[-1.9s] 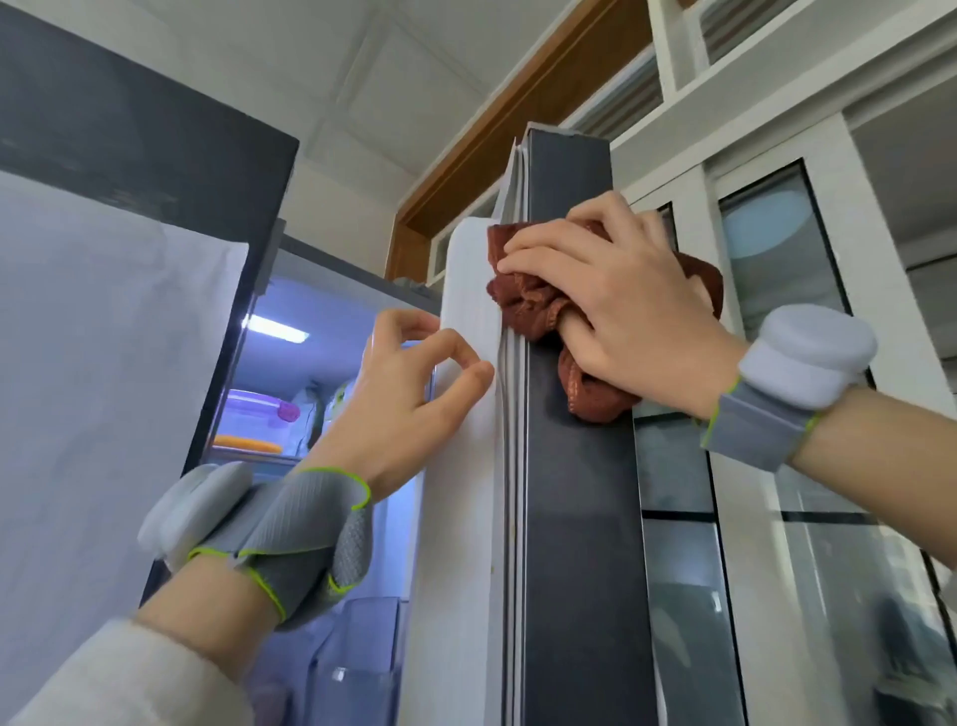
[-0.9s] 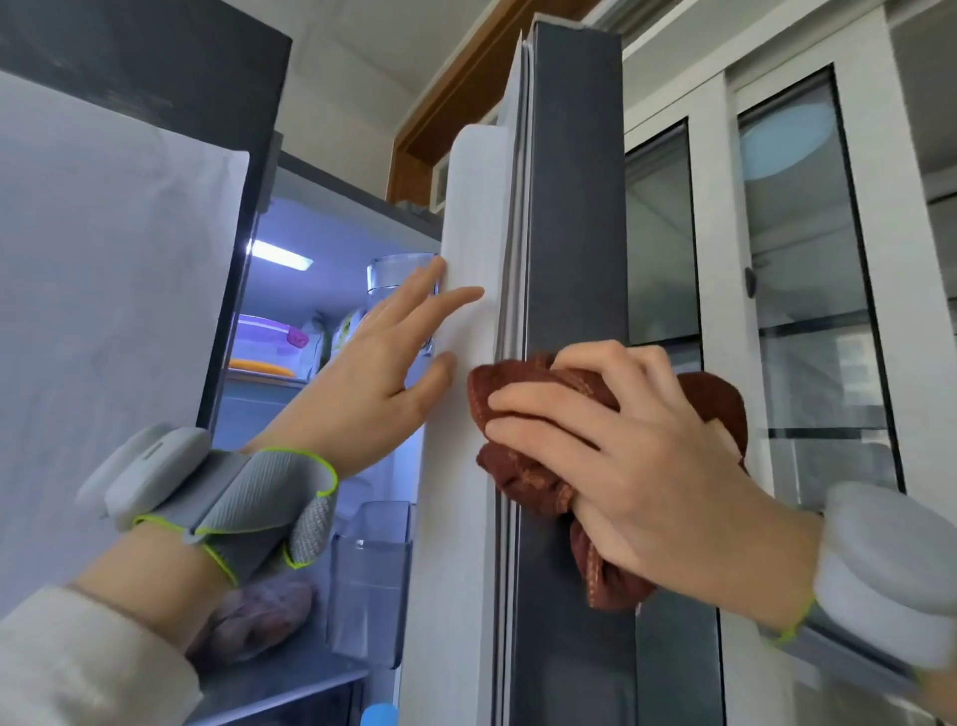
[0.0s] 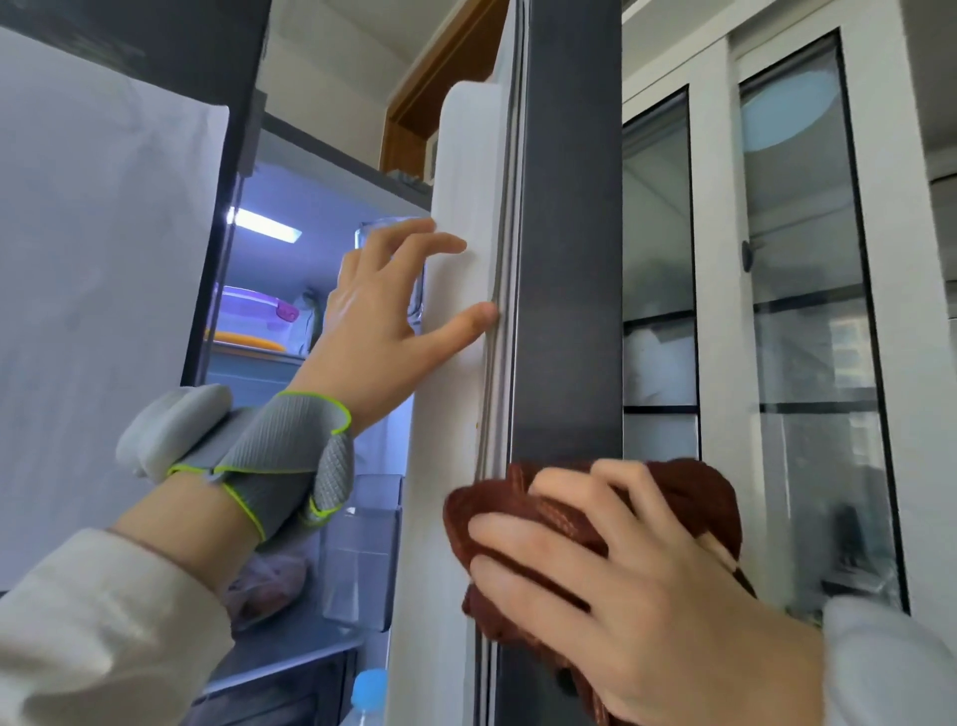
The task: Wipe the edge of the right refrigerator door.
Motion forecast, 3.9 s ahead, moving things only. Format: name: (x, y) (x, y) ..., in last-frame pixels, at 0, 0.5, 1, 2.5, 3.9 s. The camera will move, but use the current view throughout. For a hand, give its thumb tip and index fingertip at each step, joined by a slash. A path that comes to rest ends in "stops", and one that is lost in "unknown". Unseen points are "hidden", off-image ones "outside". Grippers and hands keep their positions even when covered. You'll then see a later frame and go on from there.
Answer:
brown cleaning cloth: (561, 531) (559, 276) (615, 433) (657, 241) (598, 416)
dark gray refrigerator door with white lining and bins: (516, 344) (527, 363) (547, 332) (573, 439) (575, 290)
left hand: (495, 306)/(475, 242) (413, 300)/(465, 238) (435, 298)/(484, 240) (478, 311)/(511, 276) (518, 278)/(526, 236)
right hand: (529, 551)/(492, 547) (565, 244)/(506, 224) (513, 521)/(521, 544) (530, 341)/(558, 333) (565, 407)/(542, 355)

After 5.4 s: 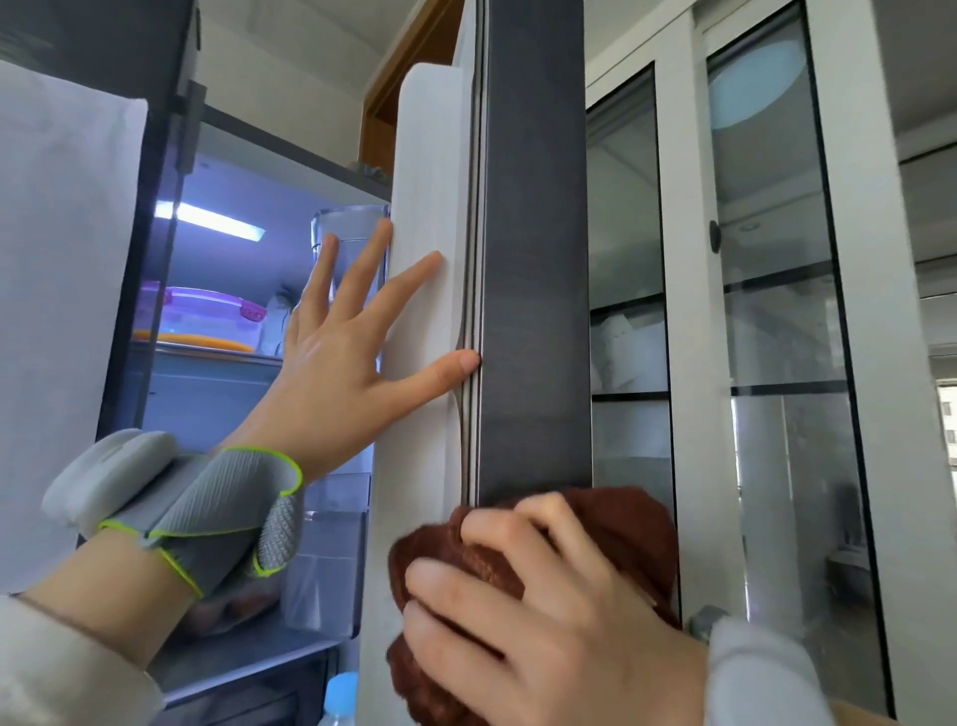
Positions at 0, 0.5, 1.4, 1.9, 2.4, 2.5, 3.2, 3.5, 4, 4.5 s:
brown cleaning cloth: (508, 576) (502, 524) (527, 685) (525, 683) outside outside outside outside outside outside
dark gray refrigerator door with white lining and bins: (486, 337) (484, 342) (480, 460) (475, 463) (472, 530) (468, 542) (472, 564) (493, 552) (494, 528) (505, 560)
left hand: (471, 363)/(446, 248) (461, 361)/(443, 247) (463, 457)/(453, 317) (474, 535)/(448, 341) (461, 565)/(434, 389) (463, 622)/(437, 422) (447, 611)/(433, 425) (464, 607)/(454, 432) (475, 601)/(460, 439) (489, 594)/(481, 440)
right hand: (434, 597)/(429, 600) (474, 516)/(444, 465) (486, 699)/(451, 648) (493, 652)/(454, 609) outside outside outside outside/(477, 715) outside/(511, 671) outside

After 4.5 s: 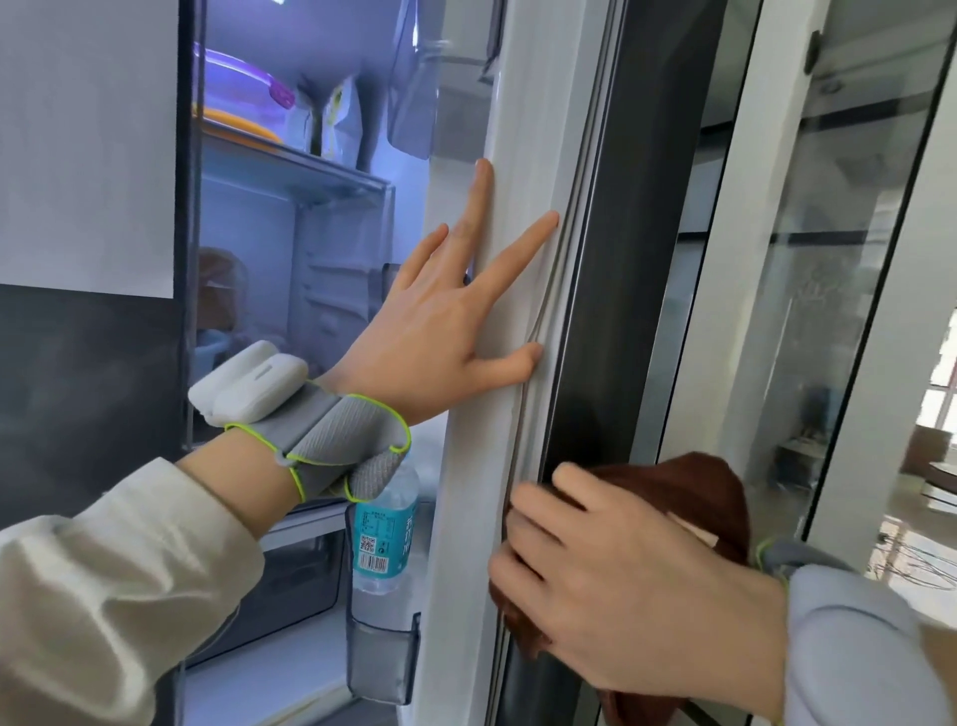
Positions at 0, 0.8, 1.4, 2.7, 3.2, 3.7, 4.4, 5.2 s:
brown cleaning cloth: (643, 509) (570, 566) (608, 526) (570, 433) (591, 583) (576, 606) (561, 540) (592, 455)
dark gray refrigerator door with white lining and bins: (556, 314) (558, 306) (540, 323) (567, 292) (568, 350) (560, 366) (570, 356) (594, 304)
left hand: (541, 337)/(548, 210) (548, 341)/(547, 215) (511, 291)/(534, 213) (493, 315)/(540, 221) (507, 320)/(555, 222) (508, 316)/(555, 222) (514, 314)/(555, 226) (512, 426)/(540, 337)
right hand: (519, 578)/(542, 549) (533, 573)/(531, 521) (493, 602)/(503, 569) (535, 401)/(554, 371) (500, 590)/(520, 564) (512, 624)/(517, 574) (528, 527)/(530, 484) (557, 436)/(554, 385)

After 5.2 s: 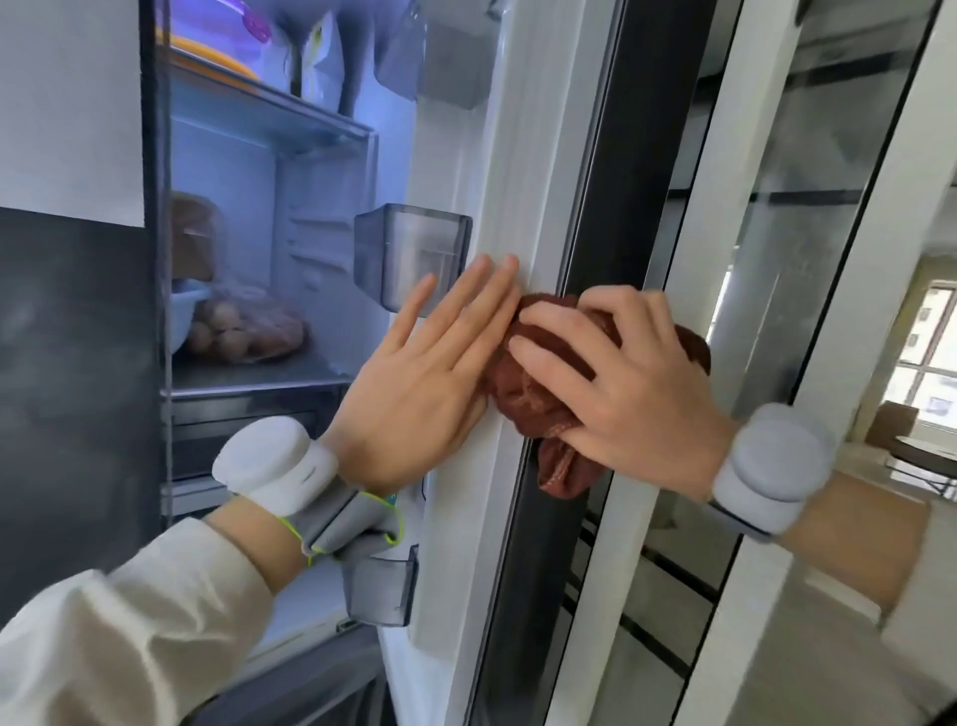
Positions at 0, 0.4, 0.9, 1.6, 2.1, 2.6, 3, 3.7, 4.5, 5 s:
brown cleaning cloth: (556, 392) (536, 523) (534, 449) (483, 546) (481, 664) (481, 592) (465, 678) (483, 708) (500, 718) (504, 632)
dark gray refrigerator door with white lining and bins: (565, 247) (549, 328) (536, 324) (503, 388) (491, 403) (496, 408) (500, 411) (506, 410) (523, 420) (521, 415)
left hand: (483, 367)/(512, 279) (461, 445)/(499, 375) (446, 445)/(483, 382) (384, 590)/(376, 501) (393, 595)/(375, 513) (388, 599)/(371, 524) (383, 603)/(374, 525) (398, 604)/(390, 530) (418, 608)/(408, 526) (416, 606)/(402, 532)
right hand: (524, 374)/(523, 325) (502, 510)/(492, 481) (508, 433)/(503, 386) (463, 530)/(448, 494) (430, 659)/(421, 648) (451, 583)/(442, 548) (429, 662)/(433, 633) (435, 707)/(454, 684) (457, 712)/(467, 688) (480, 618)/(482, 584)

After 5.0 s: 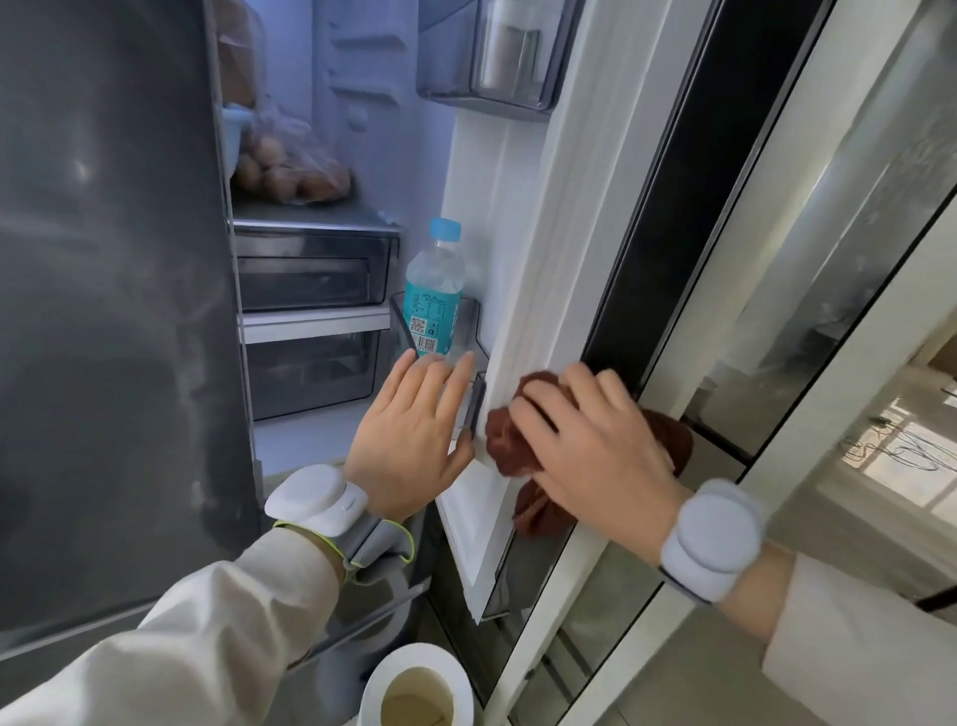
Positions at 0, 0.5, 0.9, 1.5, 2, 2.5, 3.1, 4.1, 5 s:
brown cleaning cloth: (553, 446) (589, 320) (541, 488) (575, 399) (533, 495) (525, 485) (524, 461) (514, 536) (493, 595)
dark gray refrigerator door with white lining and bins: (591, 247) (599, 196) (583, 252) (585, 230) (551, 248) (550, 246) (548, 246) (532, 276) (518, 301)
left hand: (470, 421)/(458, 358) (472, 421)/(460, 358) (469, 423)/(453, 361) (508, 345)/(483, 288) (501, 390)/(472, 288) (495, 382)/(470, 291) (501, 383)/(466, 288) (480, 414)/(419, 339) (473, 450)/(418, 349)
right hand: (531, 432)/(535, 406) (567, 306)/(576, 255) (519, 496)/(511, 450) (570, 377)/(568, 339) (522, 469)/(500, 455) (504, 465)/(488, 450) (516, 439)/(499, 418) (490, 522)/(474, 513) (459, 602)/(441, 585)

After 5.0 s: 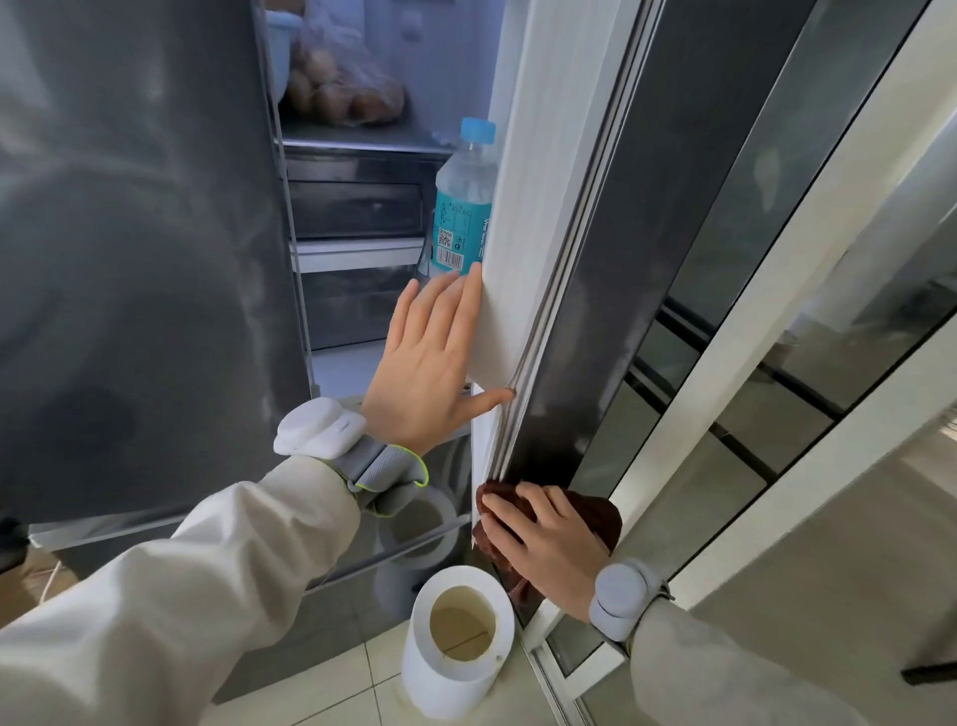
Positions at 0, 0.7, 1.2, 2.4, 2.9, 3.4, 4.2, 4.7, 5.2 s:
brown cleaning cloth: (538, 527) (535, 511) (530, 281) (516, 305) (515, 386) (507, 445) (492, 485) (487, 508) (504, 499)
dark gray refrigerator door with white lining and bins: (583, 217) (567, 222) (620, 98) (615, 109) (588, 185) (568, 222) (535, 216) (536, 206) (536, 199)
left hand: (524, 380)/(470, 272) (495, 430)/(468, 310) (442, 352)/(449, 263) (423, 342)/(453, 277) (433, 347)/(455, 279) (419, 345)/(449, 274) (449, 352)/(424, 266) (477, 392)/(427, 274) (466, 395)/(426, 275)
right hand: (503, 530)/(487, 513) (497, 507)/(488, 495) (500, 249)/(485, 236) (516, 262)/(504, 248) (491, 356)/(482, 344) (507, 408)/(486, 395) (455, 470)/(444, 468) (455, 491)/(445, 493) (458, 509)/(450, 507)

